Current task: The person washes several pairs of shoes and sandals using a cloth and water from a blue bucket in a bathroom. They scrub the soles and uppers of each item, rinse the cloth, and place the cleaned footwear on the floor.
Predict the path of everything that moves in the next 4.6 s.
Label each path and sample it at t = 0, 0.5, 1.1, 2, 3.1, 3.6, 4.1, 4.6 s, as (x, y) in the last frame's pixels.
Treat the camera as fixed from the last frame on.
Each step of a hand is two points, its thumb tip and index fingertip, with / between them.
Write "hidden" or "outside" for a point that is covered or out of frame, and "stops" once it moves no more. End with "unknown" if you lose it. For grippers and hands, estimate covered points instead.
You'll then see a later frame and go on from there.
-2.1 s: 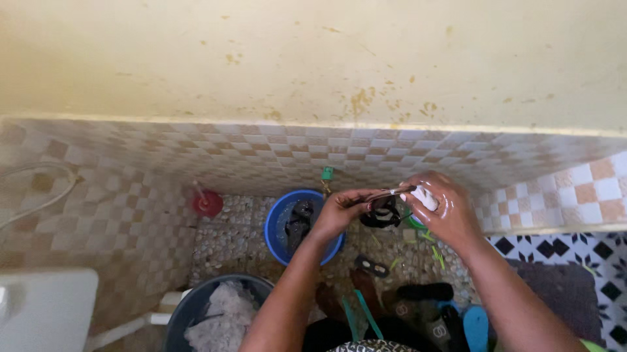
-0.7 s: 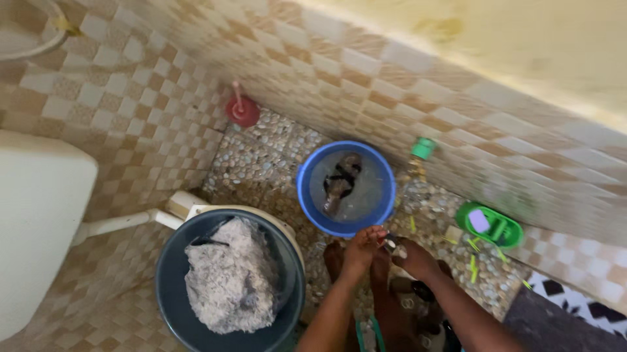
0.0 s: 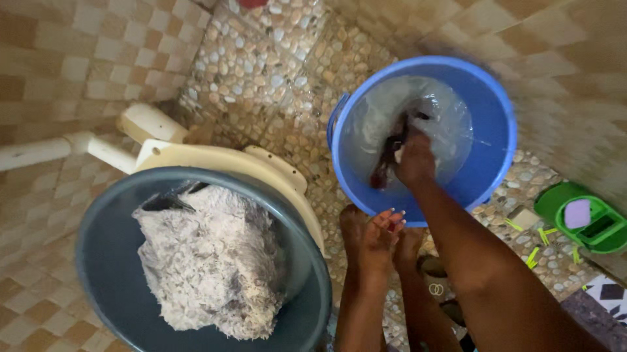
brown sandal with black straps: (396, 147) (418, 179) hidden hidden hidden hidden hidden hidden
small white cloth: (401, 154) (459, 224) hidden hidden hidden hidden hidden hidden
left hand: (385, 220)/(390, 208) (392, 246)/(403, 234) unknown
right hand: (396, 162)/(411, 129) (466, 219)/(461, 200) unknown

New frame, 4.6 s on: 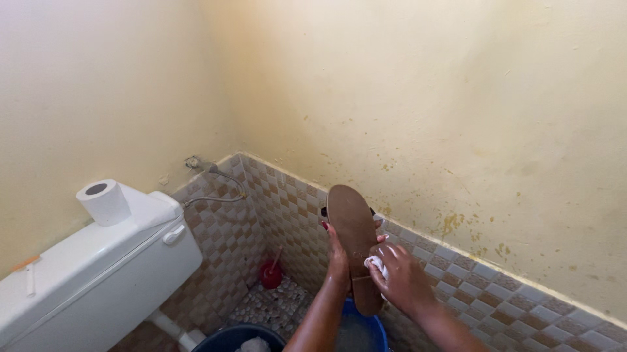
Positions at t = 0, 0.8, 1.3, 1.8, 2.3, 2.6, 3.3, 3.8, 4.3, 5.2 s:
brown sandal with black straps: (356, 248) (375, 273) (365, 250) (357, 250) (389, 257) (393, 257) (377, 237) (411, 243) (393, 229) (422, 281)
small white cloth: (375, 265) (375, 242) (362, 266) (415, 288) (419, 297) (422, 297) (448, 273) (424, 297) (424, 302) (458, 254)
left hand: (322, 225)/(368, 217) (345, 239)/(383, 240) (330, 228)/(374, 227) (325, 224)/(349, 220) (339, 230)/(375, 235) (367, 241)/(370, 246) (336, 217)/(388, 211) (383, 224)/(430, 228) (362, 212)/(407, 208) (402, 246)/(431, 257)
right hand: (372, 266)/(375, 254) (369, 250)/(373, 236) (357, 279)/(361, 263) (423, 270)/(409, 263) (400, 282)/(399, 266) (409, 273)/(409, 261) (454, 259)/(446, 245) (416, 279)/(414, 264) (415, 310)/(412, 288) (452, 264)/(451, 240)

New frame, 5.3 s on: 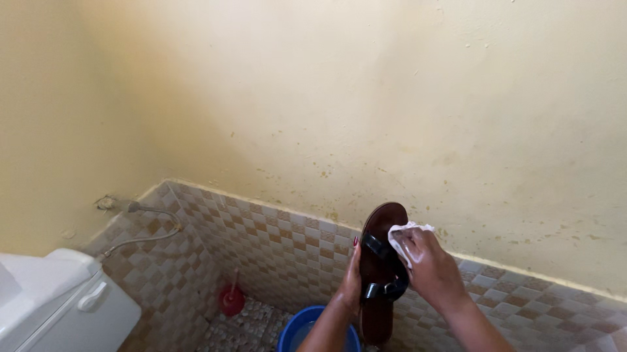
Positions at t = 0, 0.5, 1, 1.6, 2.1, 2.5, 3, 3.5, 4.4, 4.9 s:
brown sandal with black straps: (380, 273) (389, 286) (402, 296) outside outside hidden hidden hidden hidden hidden
small white cloth: (405, 241) (409, 252) outside outside outside outside (340, 344) (332, 320) (308, 344) (305, 341)
blue plastic bucket: (316, 334) (316, 334) (316, 334) (316, 334) (316, 334) (316, 334) (316, 334) (316, 334) (316, 334) (324, 314)
left hand: (355, 244)/(384, 246) (376, 255)/(401, 266) (394, 285)/(410, 288) outside outside outside outside (312, 340)/(310, 333) (302, 332)/(304, 330) (309, 347)/(302, 333)
right hand: (403, 257)/(396, 238) (412, 259)/(403, 244) (428, 319)/(429, 301) outside outside outside (337, 329)/(335, 328) (335, 319)/(329, 306) (322, 351)/(316, 334) outside

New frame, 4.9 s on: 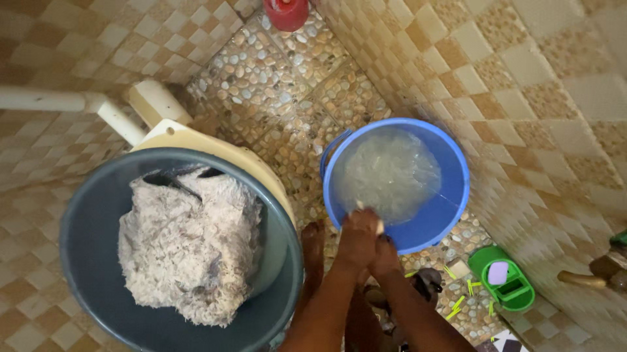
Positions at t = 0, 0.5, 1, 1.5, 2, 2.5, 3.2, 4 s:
small white cloth: (375, 224) (395, 238) (396, 222) (396, 223) (398, 225) (384, 215) (363, 189) (350, 167)
blue plastic bucket: (396, 186) (392, 187) (394, 207) (393, 200) (394, 197) (385, 198) (368, 187) (364, 180)
left hand: (379, 236)/(375, 212) (383, 260)/(393, 231) (383, 245)/(394, 218) (383, 247)/(394, 213) (384, 249)/(395, 217) (373, 237)/(381, 205) (355, 204)/(360, 178) (350, 183)/(347, 160)
right hand: (364, 247)/(368, 240) (403, 259)/(402, 258) (408, 237)/(408, 239) (410, 239)/(412, 242) (411, 245)/(412, 247) (398, 233)/(400, 235) (377, 202)/(377, 204) (370, 186)/(370, 188)

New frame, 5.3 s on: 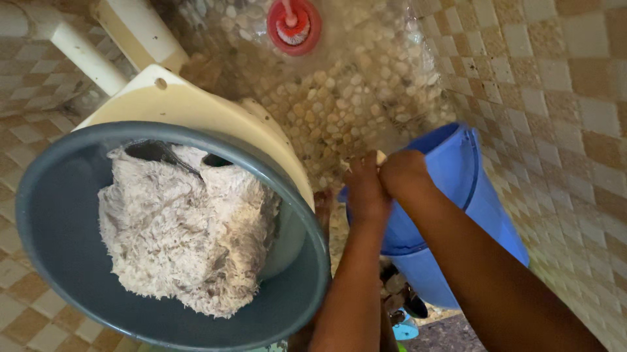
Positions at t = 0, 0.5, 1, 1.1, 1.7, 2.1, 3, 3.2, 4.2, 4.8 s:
small white cloth: (377, 158) (386, 173) (440, 229) (447, 243) (487, 290) (501, 312) (494, 295) (494, 295) hidden hidden
blue plastic bucket: (437, 210) (434, 220) (435, 173) (442, 184) (456, 195) stops
shaggy off-white mat: (187, 227) (187, 227) (187, 227) (187, 227) (187, 227) (187, 227) (187, 227) (187, 227) (190, 272) outside
left hand: (384, 173)/(374, 152) (391, 188)/(384, 163) (431, 263)/(436, 224) (436, 270)/(443, 234) (497, 338)/(504, 295) outside/(510, 324) (215, 348)/(207, 309) (166, 307)/(67, 322) (88, 338)/(62, 302) outside
right hand: (390, 177)/(392, 178) (398, 193)/(399, 193) (449, 248)/(446, 242) (450, 254)/(450, 244) (483, 293)/(473, 273) (540, 312)/(511, 293) (286, 315)/(284, 262) (252, 276)/(276, 226) (263, 253)/(252, 246) (465, 309)/(419, 279)

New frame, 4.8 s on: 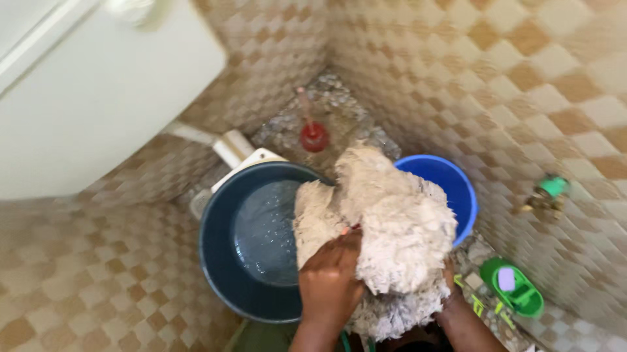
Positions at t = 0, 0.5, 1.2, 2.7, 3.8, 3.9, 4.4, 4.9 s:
shaggy off-white mat: (380, 240) (490, 259) (397, 236) (397, 236) (417, 248) (416, 253) (408, 248) (413, 252)
brass tap handle: (554, 205) (554, 205) (581, 214) (523, 163) stops
left hand: (350, 272)/(358, 235) (455, 265)/(477, 244) (473, 263)/(474, 253) (440, 223)/(438, 213) (419, 212)/(418, 207) (426, 213)/(428, 209) (424, 220)/(423, 215) (424, 221)/(419, 215)
right hand: (417, 234)/(397, 230) (499, 238)/(477, 235) (550, 229)/(539, 220) (442, 215)/(433, 221) (435, 255)/(433, 246) (443, 250)/(441, 240) (418, 247)/(418, 241) (440, 225)/(442, 216)

